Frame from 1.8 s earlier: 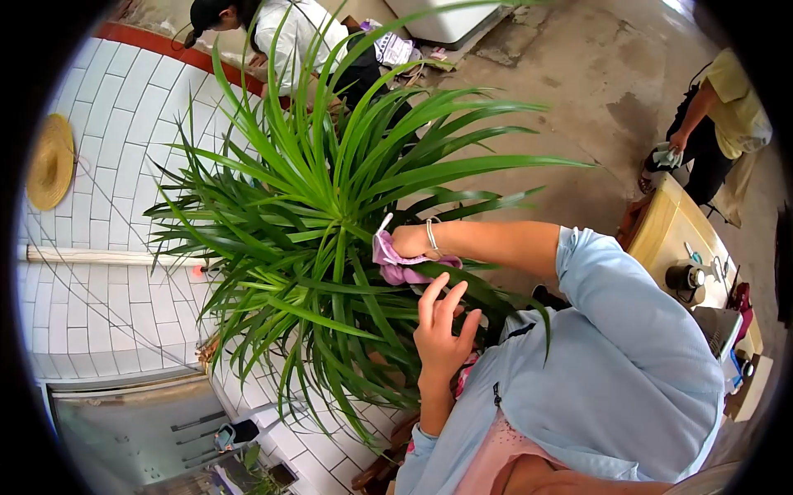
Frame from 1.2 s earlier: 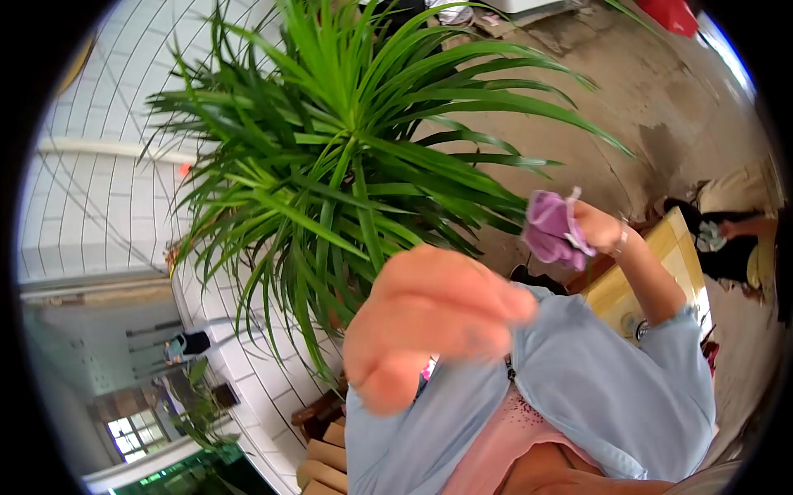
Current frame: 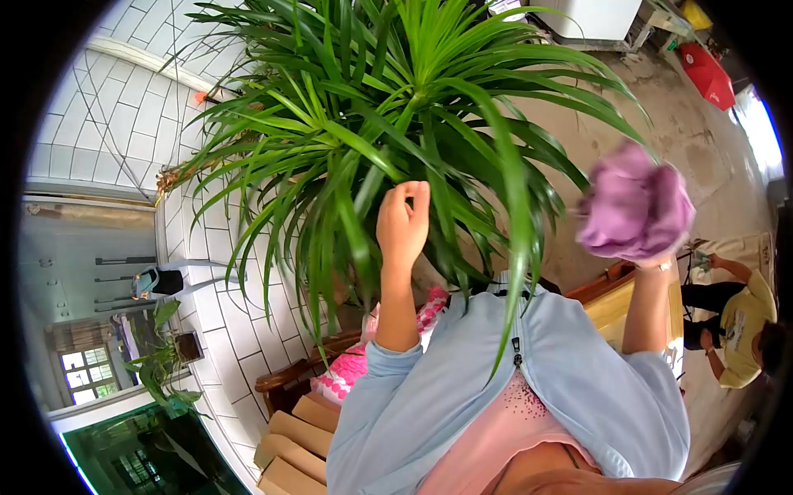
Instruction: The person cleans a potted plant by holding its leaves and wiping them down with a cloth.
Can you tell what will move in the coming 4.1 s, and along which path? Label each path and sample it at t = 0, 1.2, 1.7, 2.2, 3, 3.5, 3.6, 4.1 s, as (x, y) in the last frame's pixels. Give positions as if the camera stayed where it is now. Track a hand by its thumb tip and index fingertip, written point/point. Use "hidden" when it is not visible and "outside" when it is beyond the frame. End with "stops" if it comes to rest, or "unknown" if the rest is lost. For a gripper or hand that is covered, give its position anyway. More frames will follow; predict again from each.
purple cleaning cloth: (634, 207) (468, 173) (671, 196) (567, 116) (529, 94) (622, 91) (645, 91) (718, 148)
left hand: (426, 186)/(416, 186) (428, 186)/(423, 188) (438, 38)/(399, 10) (501, 70)/(501, 59) (512, 86)/(501, 69) (495, 93)/(502, 69) (496, 94)/(501, 69) (505, 87)/(501, 70)
right hand: (611, 216)/(649, 185) (461, 158)/(452, 164) (673, 183)/(669, 155) (567, 101)/(554, 82) (538, 69)/(529, 71) (642, 73)/(629, 61) (669, 79)/(655, 63) (748, 168)/(744, 157)

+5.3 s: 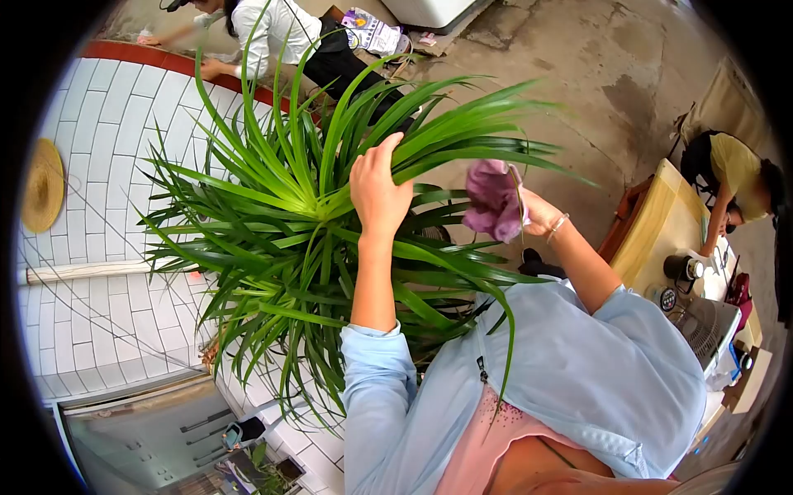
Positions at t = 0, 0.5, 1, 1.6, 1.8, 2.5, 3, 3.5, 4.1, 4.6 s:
purple cleaning cloth: (494, 199) (458, 161) (511, 109) (578, 74) (547, 107) (401, 169) (440, 111) (493, 31) (459, 49) (363, 46)
left hand: (408, 166)/(400, 136) (418, 176)/(417, 147) (425, 182)/(419, 151) (426, 208)/(428, 177) (430, 206)/(432, 169) (435, 161)/(428, 131) (437, 139)/(416, 117) (477, 52)/(451, 52) (411, 115)/(413, 129) (382, 89)/(381, 90)
right hand: (503, 188)/(478, 177) (465, 130)/(449, 121) (533, 79)/(507, 76) (616, 61)/(585, 50) (581, 77)/(544, 80) (386, 156)/(382, 157) (438, 101)/(437, 111) (487, 19)/(480, 28) (445, 35)/(431, 39) (349, 28)/(350, 40)

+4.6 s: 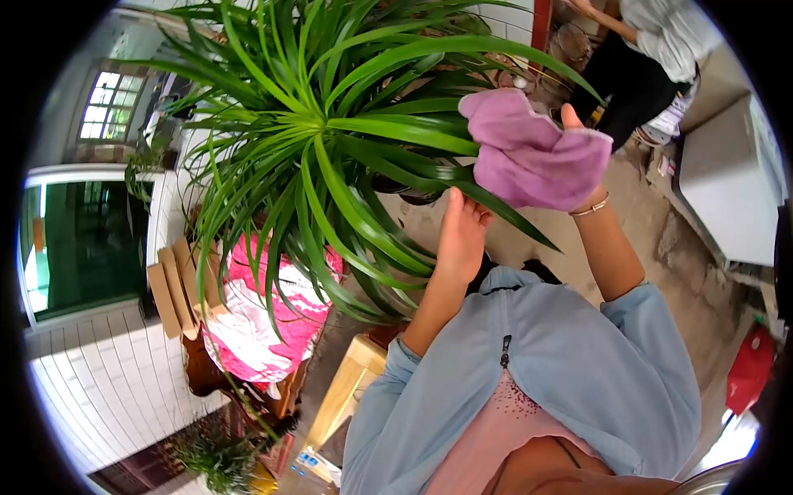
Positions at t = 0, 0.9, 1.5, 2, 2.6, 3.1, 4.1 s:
purple cleaning cloth: (535, 151) (541, 178) (411, 141) (504, 183) (606, 263) (658, 249) (565, 270)
left hand: (448, 190)/(474, 174) (453, 207)/(456, 189) (445, 216)/(456, 209) (443, 224)/(455, 212) (487, 220)/(489, 201) (485, 231)/(486, 215) (451, 250)/(449, 238)
right hand: (587, 118)/(540, 129) (545, 147)/(516, 142) (385, 158)/(401, 161) (460, 180)/(474, 194) (574, 243)/(578, 254) (641, 232)/(631, 232) (545, 258)/(535, 249)

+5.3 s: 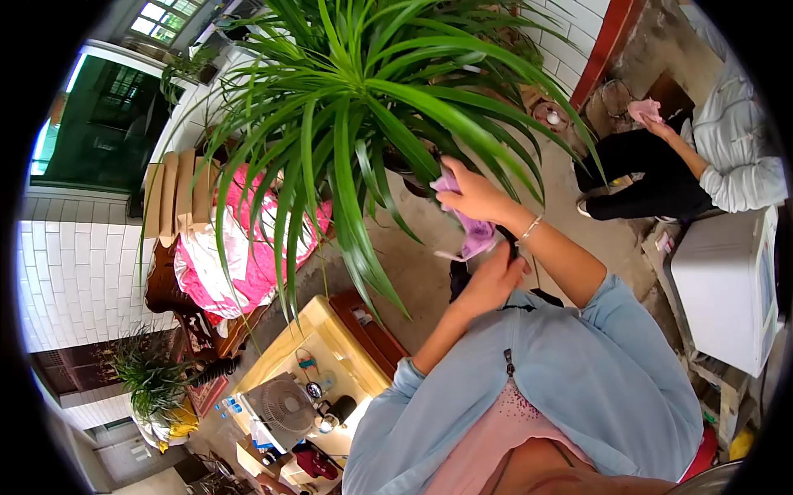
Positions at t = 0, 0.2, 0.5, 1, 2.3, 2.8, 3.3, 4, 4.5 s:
purple cleaning cloth: (468, 220) (479, 216) (507, 248) (577, 295) (490, 87) (455, 130) (504, 152) (544, 183) (560, 198)
left hand: (518, 258)/(518, 256) (501, 289)/(501, 279) (463, 231)/(466, 228) (483, 223)/(486, 219) (482, 138)/(486, 137) (447, 144)/(470, 128) (462, 150)/(481, 146) (494, 151)/(504, 153) (496, 152)/(504, 154)
right hand: (440, 191)/(442, 164) (460, 195)/(458, 194) (490, 227)/(488, 225) (570, 277)/(567, 275) (495, 79)/(475, 74) (459, 120)/(442, 119) (504, 149)/(491, 135) (533, 183)/(525, 184) (556, 194)/(547, 194)

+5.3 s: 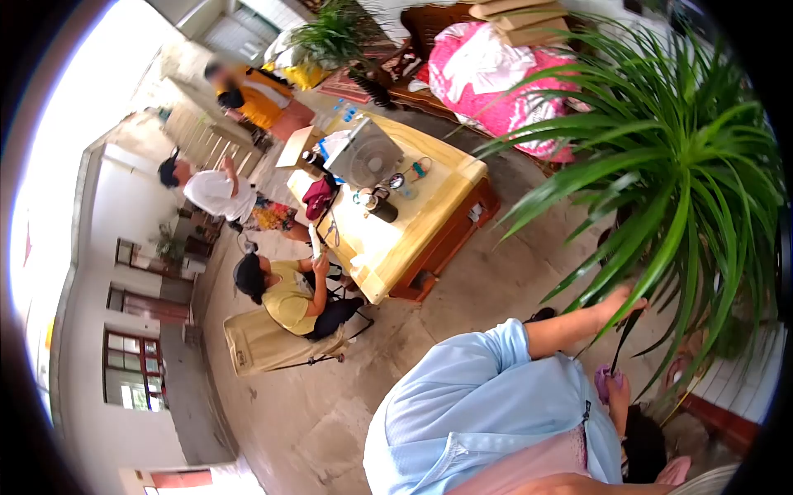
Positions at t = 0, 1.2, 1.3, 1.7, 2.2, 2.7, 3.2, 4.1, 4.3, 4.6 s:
purple cleaning cloth: (607, 382) (654, 400) (648, 398) (637, 376) (698, 289) (678, 252) (682, 212) (637, 333) (616, 358) (646, 387)
left hand: (645, 296)/(645, 301) (660, 310)/(660, 311) (663, 310)/(663, 314) (662, 313)/(662, 315) (652, 304)/(656, 307) (658, 289)/(660, 294) (653, 291)/(655, 295) (640, 285)/(647, 309) (646, 303)/(648, 315) (645, 311)/(646, 309)
right hand: (608, 374)/(609, 373) (679, 401)/(672, 383) (662, 393)/(659, 380) (643, 363)/(643, 360) (716, 288)/(709, 279) (682, 233)/(686, 230) (686, 211)/(684, 199) (634, 352)/(635, 337) (621, 373)/(619, 362) (658, 369)/(669, 354)

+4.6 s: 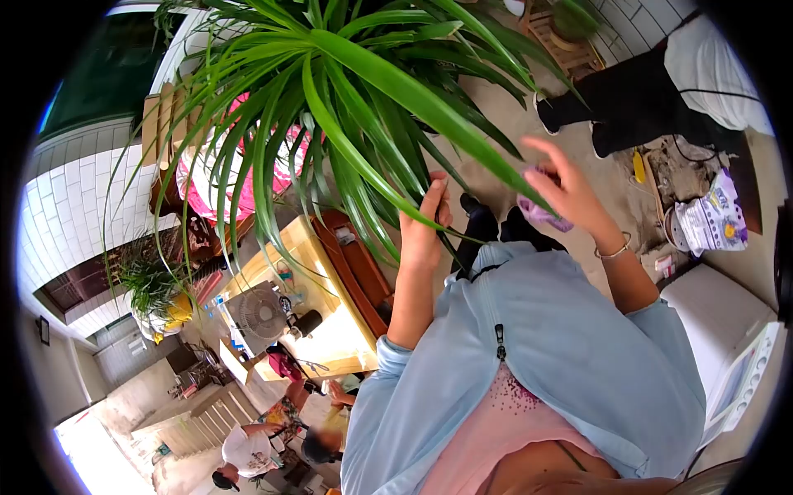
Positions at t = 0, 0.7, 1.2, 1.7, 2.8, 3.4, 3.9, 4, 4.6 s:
purple cleaning cloth: (543, 204) (518, 180) (478, 116) (461, 115) (412, 69) (405, 84) (425, 98) (439, 112) (409, 71)
left hand: (439, 181)/(443, 172) (461, 148)/(467, 146) (438, 175)/(437, 171) (398, 136)/(399, 99) (411, 76)/(413, 74) (385, 80)/(419, 82) (379, 103)/(419, 91) (381, 102)/(419, 91) (381, 97)/(419, 73)
right hand: (528, 180)/(519, 152) (490, 160)/(491, 160) (432, 93)/(434, 83) (424, 84)/(421, 90) (387, 73)/(380, 37) (403, 76)/(398, 76) (433, 123)/(425, 122) (441, 133)/(433, 132) (406, 89)/(397, 82)

